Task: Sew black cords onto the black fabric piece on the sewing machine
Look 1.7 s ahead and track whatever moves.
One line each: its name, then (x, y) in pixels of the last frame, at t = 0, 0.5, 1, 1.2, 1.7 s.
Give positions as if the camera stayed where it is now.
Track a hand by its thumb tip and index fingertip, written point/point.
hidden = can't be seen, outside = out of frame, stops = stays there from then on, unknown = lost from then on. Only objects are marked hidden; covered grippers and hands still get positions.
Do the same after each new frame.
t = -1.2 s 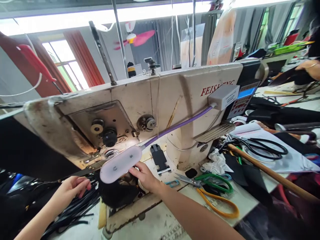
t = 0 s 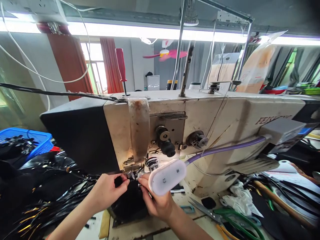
left hand: (128, 179)/(124, 185) (129, 179)/(127, 186) (129, 177)/(128, 184) (129, 176)/(128, 181) (132, 176)/(133, 178)

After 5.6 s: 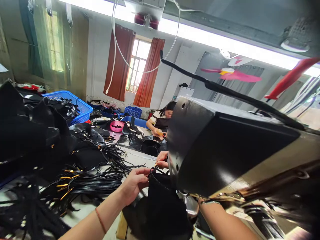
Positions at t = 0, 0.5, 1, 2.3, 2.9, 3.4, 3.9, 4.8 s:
black fabric piece: (159, 210) (160, 211) (175, 228) (171, 230) (171, 227) (170, 225) (170, 226) (177, 226)
black cord with gold tip: (155, 169) (145, 178) hidden hidden hidden hidden hidden hidden
left hand: (149, 181)/(154, 174) (146, 176)/(140, 183) (163, 209)/(156, 226) (179, 199)/(174, 189) (186, 202)/(180, 187) (181, 197)/(176, 194) unknown

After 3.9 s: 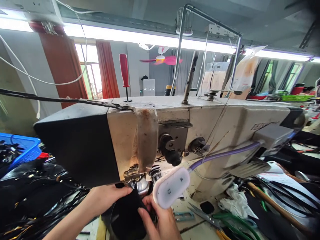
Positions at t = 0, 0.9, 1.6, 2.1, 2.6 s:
black fabric piece: (126, 215) (131, 211) (130, 210) stops
right hand: (144, 209)/(143, 203) (145, 208)/(146, 208) (141, 211)/(144, 222) (145, 196)/(148, 185) (145, 183)/(140, 180)

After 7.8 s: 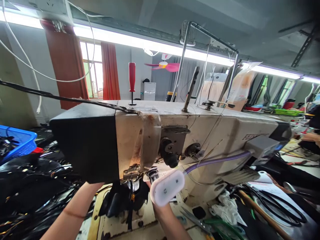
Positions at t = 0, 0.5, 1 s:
black fabric piece: (125, 199) (119, 215) (124, 215)
right hand: (145, 178)/(143, 171) (134, 215)/(134, 220) (139, 205)/(131, 201)

